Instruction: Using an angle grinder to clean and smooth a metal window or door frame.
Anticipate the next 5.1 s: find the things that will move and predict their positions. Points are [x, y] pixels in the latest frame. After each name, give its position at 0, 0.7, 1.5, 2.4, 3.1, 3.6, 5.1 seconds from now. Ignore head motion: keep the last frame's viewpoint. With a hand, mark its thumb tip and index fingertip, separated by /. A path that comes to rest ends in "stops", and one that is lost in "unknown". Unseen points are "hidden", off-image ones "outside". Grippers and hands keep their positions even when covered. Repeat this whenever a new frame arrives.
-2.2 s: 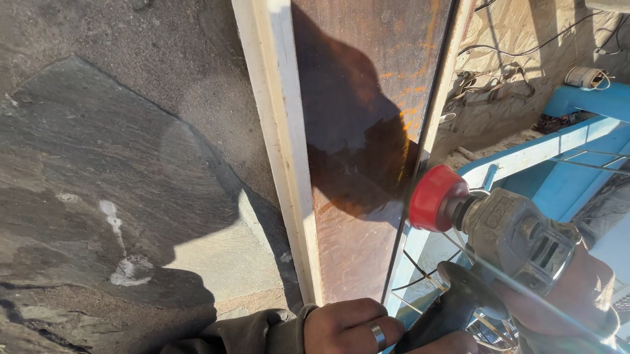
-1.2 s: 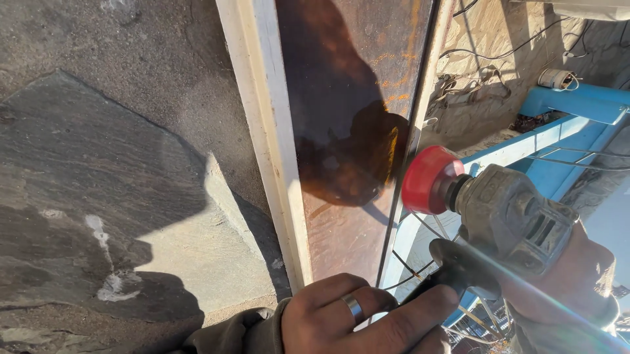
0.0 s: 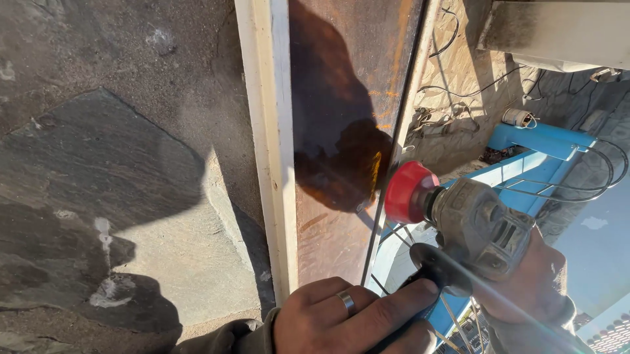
angle grinder with red cup brush: [471, 218] [471, 213] [473, 193] [472, 186] [479, 203] [475, 189] [326, 221]
left hand: [410, 331]/[415, 322] [413, 329]/[423, 305] [418, 320]/[426, 294] [419, 324]/[420, 300] [429, 344]/[439, 317] [435, 353]/[440, 323] outside/[277, 283]

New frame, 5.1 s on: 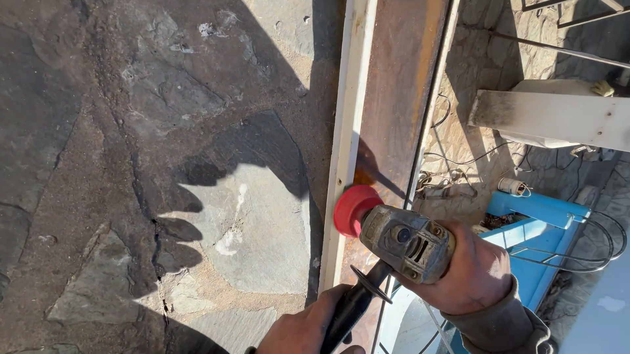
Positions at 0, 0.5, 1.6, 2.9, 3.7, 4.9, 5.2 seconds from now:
angle grinder with red cup brush: [396, 236] [402, 244] [409, 242] [394, 318] [409, 271] [400, 301] [413, 265]
left hand: [359, 342]/[342, 285] [358, 336]/[353, 325] [360, 341]/[361, 330] outside outside outside outside/[362, 350]
right hand: [396, 272]/[436, 227] [394, 281]/[442, 234] [401, 286]/[442, 232] outside/[435, 311] [395, 310]/[435, 277] [388, 330]/[427, 294] [395, 304]/[440, 267]

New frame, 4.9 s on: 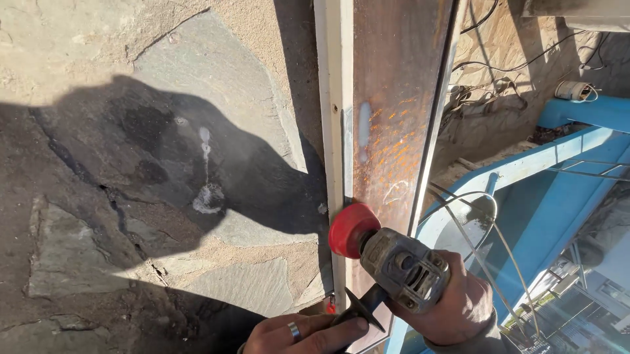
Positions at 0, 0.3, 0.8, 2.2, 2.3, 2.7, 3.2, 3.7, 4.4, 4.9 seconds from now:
angle grinder with red cup brush: [396, 262] [409, 225] [399, 247] [405, 250] [403, 251] [407, 238] [403, 234] [404, 240] [401, 226] [399, 233]
left hand: [346, 347]/[352, 322] [343, 335]/[341, 323] [336, 343]/[340, 329] [353, 353]/[354, 340] [351, 352]/[357, 332] outside/[349, 346] [349, 353]/[354, 328] [336, 351]/[337, 345] [338, 346]/[335, 336] [333, 339]/[334, 320]
right hand: [386, 288]/[430, 252] [393, 264]/[444, 223] [386, 277]/[431, 238] [403, 286]/[454, 245] [398, 292]/[445, 245] [400, 282]/[450, 242] [393, 281]/[433, 230] [407, 274]/[451, 232] [396, 276]/[442, 232] [390, 265]/[442, 226]

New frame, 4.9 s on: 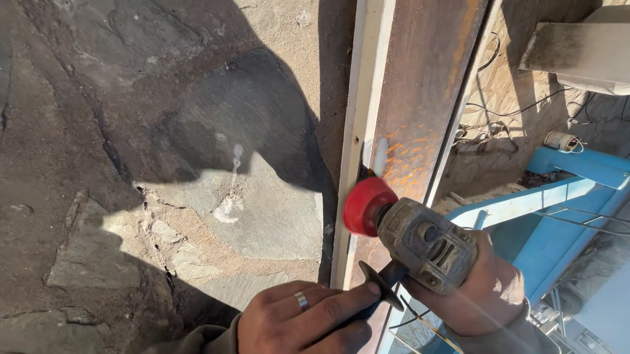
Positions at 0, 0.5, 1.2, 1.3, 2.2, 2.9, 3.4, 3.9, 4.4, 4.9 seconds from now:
angle grinder with red cup brush: [417, 238] [422, 218] [408, 259] [412, 233] [411, 242] [415, 257] [412, 255] [417, 233] [411, 267] [414, 239]
left hand: [354, 332]/[357, 313] [358, 334]/[354, 313] [356, 344]/[353, 325] [352, 334]/[344, 328] outside/[339, 298] outside/[353, 328] outside/[354, 321] outside/[351, 298] outside/[353, 340] outside/[341, 307]
right hand: [402, 272]/[456, 237] [400, 272]/[450, 229] [390, 287]/[439, 247] [390, 279]/[441, 241] [389, 281]/[441, 236] [389, 281]/[447, 233] [393, 283]/[438, 232] [399, 275]/[439, 223] [393, 290]/[435, 237] [398, 287]/[438, 231]

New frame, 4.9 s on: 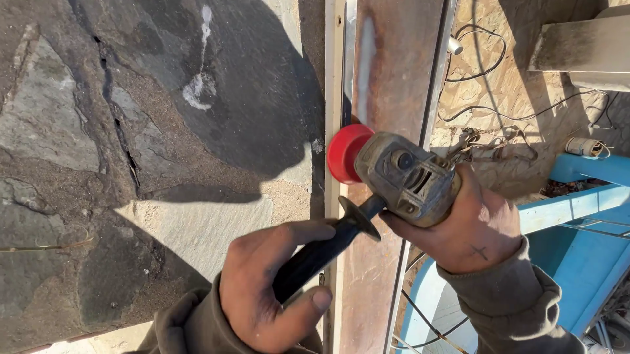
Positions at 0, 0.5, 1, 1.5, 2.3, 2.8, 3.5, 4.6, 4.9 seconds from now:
angle grinder with red cup brush: [396, 169] [395, 198] [393, 218] [387, 198] [391, 204] [387, 240] [385, 219] [389, 237] [388, 231]
left hand: [321, 300]/[324, 233] [329, 331]/[326, 263] [329, 337]/[332, 269] [323, 313]/[322, 250] [321, 307]/[323, 250] [321, 344]/[326, 274] [307, 309]/[312, 261] [282, 279]/[291, 255] [283, 265]/[292, 256]
right hand: [387, 229]/[426, 175] [378, 248]/[421, 209] [380, 249]/[425, 206] [377, 241]/[418, 199] [378, 246]/[424, 195] [372, 275]/[419, 238] [366, 259]/[421, 228] [364, 277]/[417, 249] [366, 276]/[419, 247]

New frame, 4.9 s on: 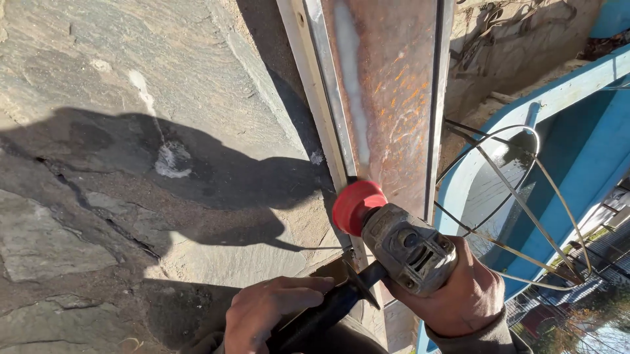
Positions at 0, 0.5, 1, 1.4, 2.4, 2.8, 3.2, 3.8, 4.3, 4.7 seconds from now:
angle grinder with red cup brush: [402, 242] [403, 227] [400, 240] [400, 215] [400, 261] [402, 250] [407, 260] [406, 253] [410, 253] [405, 259]
left hand: [301, 331]/[310, 291] [299, 307]/[300, 281] [313, 302]/[306, 297] [299, 304]/[307, 277] outside/[327, 327] outside/[329, 313] outside/[331, 313] outside/[332, 313] outside/[339, 316] outside/[340, 323]
right hand: [387, 277]/[437, 240] [390, 267]/[444, 231] [387, 273]/[442, 235] [388, 254]/[440, 218] [390, 289]/[432, 249] [393, 282]/[436, 239] [396, 283]/[438, 235] [395, 281]/[430, 240] [403, 278]/[425, 238] [403, 281]/[432, 230]

